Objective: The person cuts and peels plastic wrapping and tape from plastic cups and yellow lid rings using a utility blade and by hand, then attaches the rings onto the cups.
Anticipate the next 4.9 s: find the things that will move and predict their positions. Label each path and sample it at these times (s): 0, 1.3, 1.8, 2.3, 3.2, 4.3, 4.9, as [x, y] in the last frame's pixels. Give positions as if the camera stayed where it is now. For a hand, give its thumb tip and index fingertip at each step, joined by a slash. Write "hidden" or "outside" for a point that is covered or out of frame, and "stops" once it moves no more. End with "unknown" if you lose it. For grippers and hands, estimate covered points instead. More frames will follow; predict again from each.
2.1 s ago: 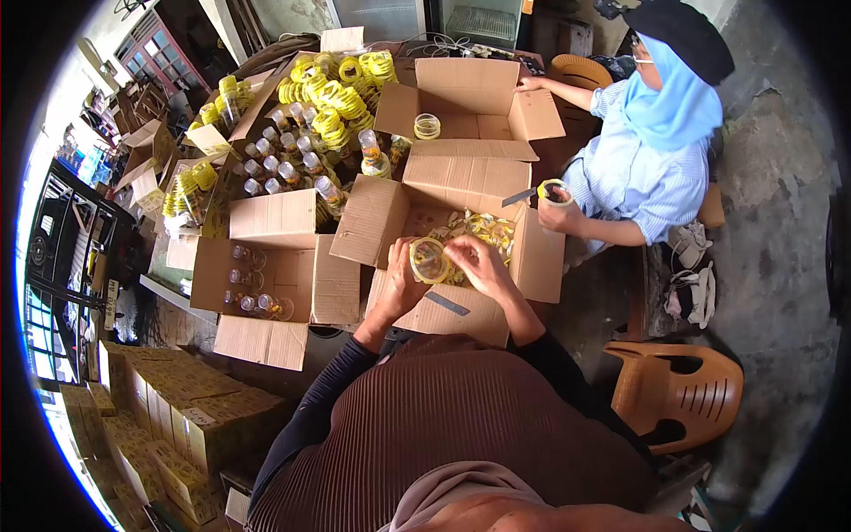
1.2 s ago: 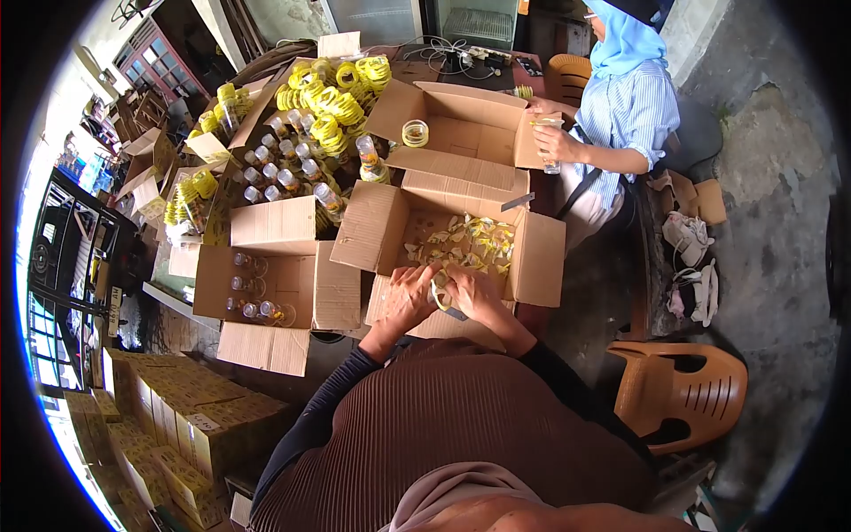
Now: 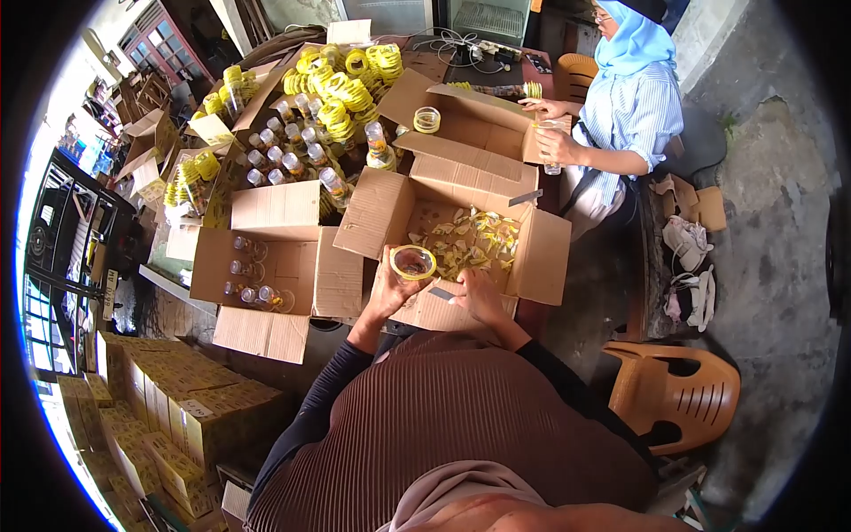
clear plastic cup with yellow rim: [412, 265] [420, 260] [421, 258] [416, 266] [392, 264] [379, 253] [400, 248]
grey utility blade: [443, 294] [449, 267] [451, 267] [444, 275] hidden [408, 286] [382, 256]
left hand: [429, 276]/[411, 249] [431, 271]/[418, 247] [429, 271]/[418, 248] [424, 279]/[415, 254] [404, 279]/[401, 257] [389, 268]/[387, 249] [403, 263]/[398, 232]
right hand: [451, 297]/[461, 280] [461, 277]/[458, 272] [459, 272]/[461, 270] [451, 280]/[456, 280] [445, 268]/[449, 267] [433, 292]/[435, 285] [415, 249]/[418, 241]

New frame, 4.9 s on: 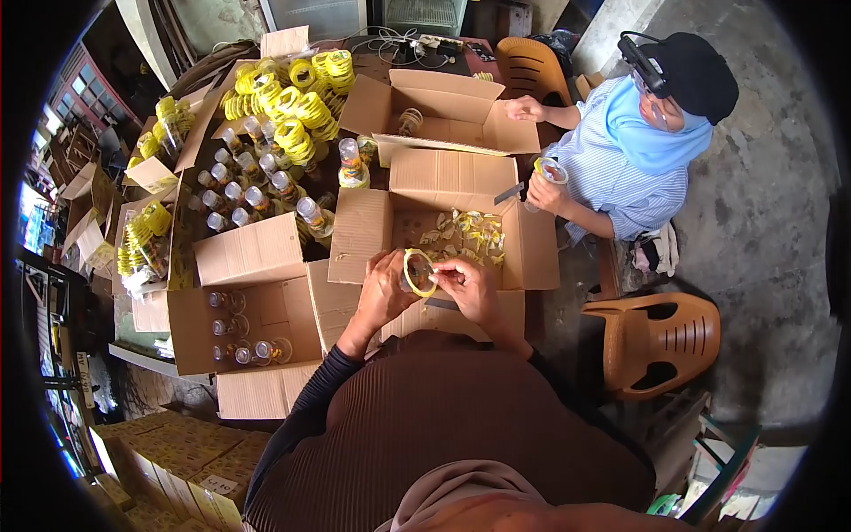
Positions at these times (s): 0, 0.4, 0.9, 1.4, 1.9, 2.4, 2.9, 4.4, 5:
clear plastic cup with yellow rim: [418, 273] [421, 270] [429, 287] [407, 262] [411, 259] [406, 252] [415, 252] [425, 265] [429, 268]
grey utility blade: [441, 303] [441, 303] [441, 303] [441, 303] [443, 275] [459, 236] [451, 251] [449, 243] [469, 256]
left hand: [422, 287]/[411, 257] [428, 288]/[423, 263] [434, 310]/[441, 275] [423, 287]/[419, 250] [426, 276]/[415, 244] [427, 264]/[395, 229] [433, 264]/[406, 254] [436, 280]/[416, 280] [442, 286]/[418, 285]
right hand: [437, 271]/[437, 263] [443, 264]/[445, 262] [466, 249]/[466, 240] [443, 296]/[447, 278] [448, 285]/[456, 277] [458, 259]/[461, 252] [447, 267]/[452, 266] [455, 268]/[460, 269] [463, 273]/[467, 272]

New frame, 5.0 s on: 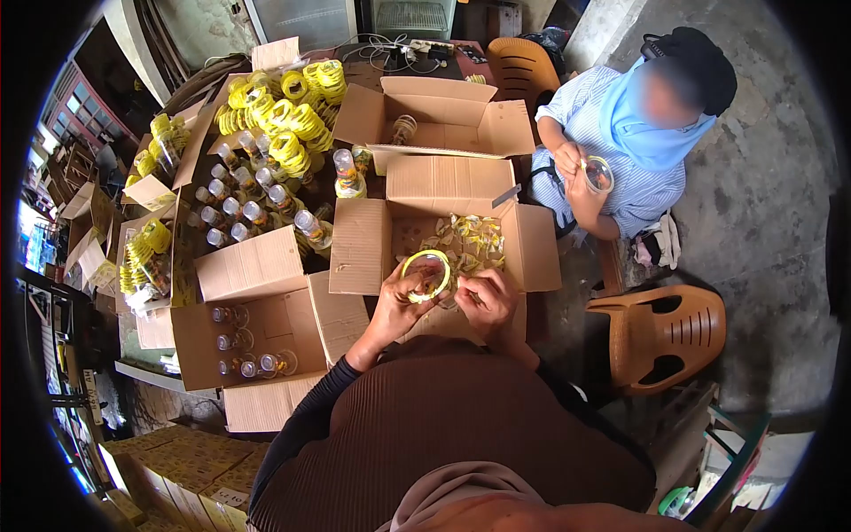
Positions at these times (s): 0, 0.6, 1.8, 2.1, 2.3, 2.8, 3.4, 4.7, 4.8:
clear plastic cup with yellow rim: [428, 277] [433, 277] [436, 291] [442, 307] [432, 295] [419, 256] [422, 259] [427, 263] [428, 264]
grey utility blade: [453, 278] [458, 268] [454, 268] [444, 269] [436, 271] [460, 245] [447, 264] [460, 265] [456, 266]
left hand: [442, 294]/[417, 294] [441, 290]/[421, 293] [438, 294]/[432, 296] [437, 294]/[435, 293] [436, 281]/[433, 273] [420, 270]/[425, 261] [428, 274]/[432, 263] stops
right hand: [463, 280]/[466, 279] [468, 278]/[472, 269] [465, 274]/[467, 267] [454, 273]/[457, 269] [451, 271]/[454, 267] [471, 262]/[471, 251] [455, 271]/[456, 269] [466, 268]/[470, 264] [462, 273]/[467, 271]

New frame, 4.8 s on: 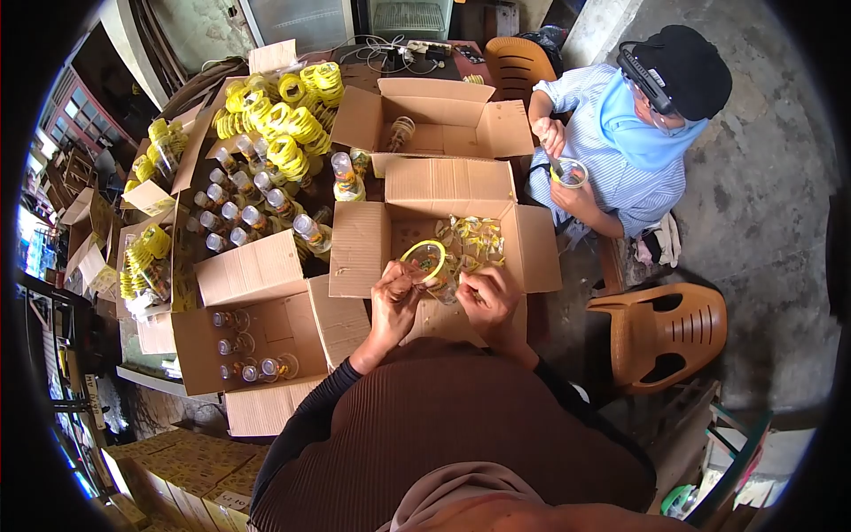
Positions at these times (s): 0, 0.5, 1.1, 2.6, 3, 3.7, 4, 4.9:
clear plastic cup with yellow rim: [427, 267] [437, 276] [441, 289] [466, 285] [460, 283] [462, 273] stops
grey utility blade: [455, 270] [463, 268] [468, 292] [485, 282] [500, 273] [489, 274] [497, 252] [501, 276]
left hand: [426, 281]/[430, 272] [435, 296]/[445, 287] [441, 304]/[447, 297] [470, 290]/[468, 281] [462, 288]/[462, 278] [468, 287]/[472, 278] [467, 284]/[470, 276] [474, 287]/[474, 279]
right hand: [461, 276]/[466, 274] [465, 272]/[470, 268] [473, 295]/[476, 295] [486, 291]/[491, 286] [500, 274]/[505, 271] [486, 279]/[491, 271] [493, 264]/[497, 258] [495, 278]/[502, 274]

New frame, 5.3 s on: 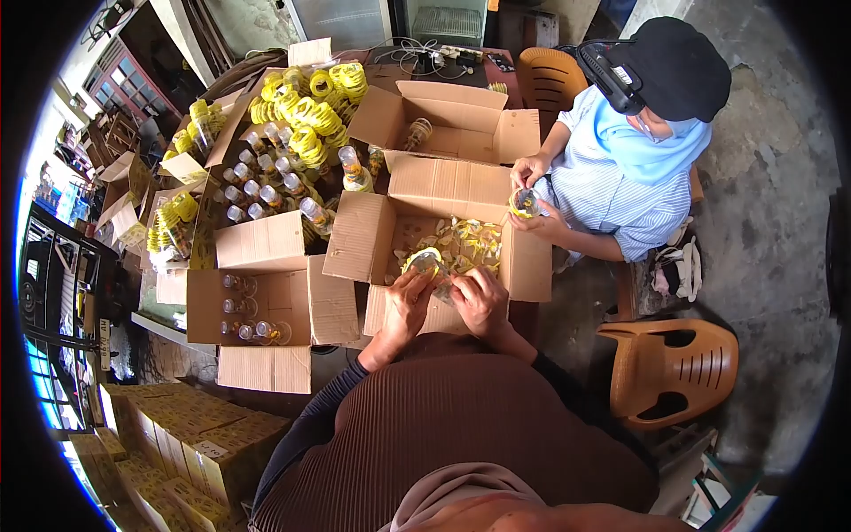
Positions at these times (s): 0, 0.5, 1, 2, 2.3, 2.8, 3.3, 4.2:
clear plastic cup with yellow rim: [428, 271] [429, 273] [423, 282] [428, 301] [429, 305] [439, 316] [419, 278] [419, 279]
grey utility blade: [441, 273] [444, 269] [434, 269] [444, 303] [450, 310] stops
left hand: [433, 280]/[435, 267] [432, 276]/[432, 267] [423, 282]/[424, 274] [405, 285]/[412, 289] [400, 285]/[410, 284] [413, 286]/[422, 292] [409, 285]/[416, 279] [429, 298]/[409, 255]
right hand: [454, 282]/[456, 278] [451, 273]/[454, 268] [447, 271]/[450, 267] [448, 298]/[449, 294] [450, 301]/[452, 295] [429, 275]/[428, 271] [458, 238]/[453, 240] [436, 266]/[434, 259]

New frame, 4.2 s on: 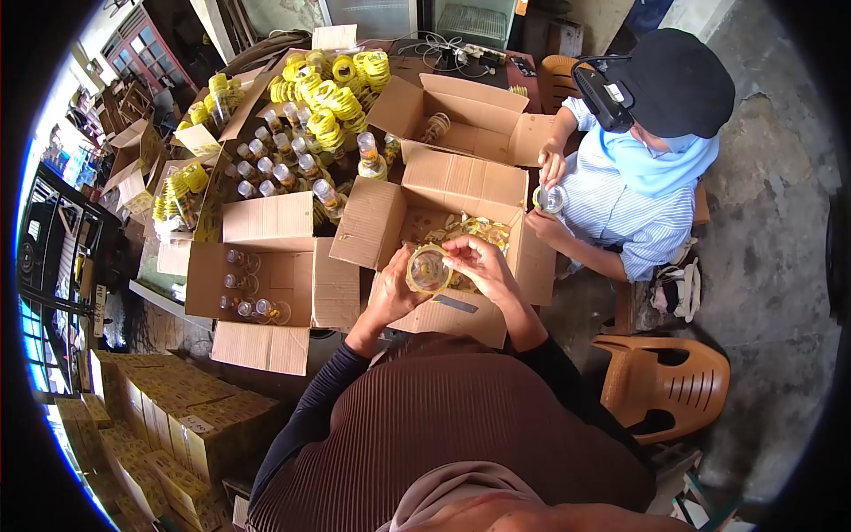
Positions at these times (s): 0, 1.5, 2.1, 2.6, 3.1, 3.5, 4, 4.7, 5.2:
clear plastic cup with yellow rim: [428, 269] [412, 265] [425, 278] [416, 265] [400, 253] [411, 262] [411, 263] [414, 270] [413, 275]
left hand: [436, 289]/[421, 244] [425, 277]/[415, 250] [425, 283]/[424, 253] [425, 268]/[429, 255] [409, 262]/[419, 245] stops
right hand: [446, 257]/[445, 251] [453, 245]/[456, 242] [437, 256]/[435, 252] [438, 265]/[437, 258] [455, 236]/[455, 233] [442, 243]/[440, 238] [435, 247]/[435, 245] [428, 254]/[429, 249] [430, 261]/[433, 255]

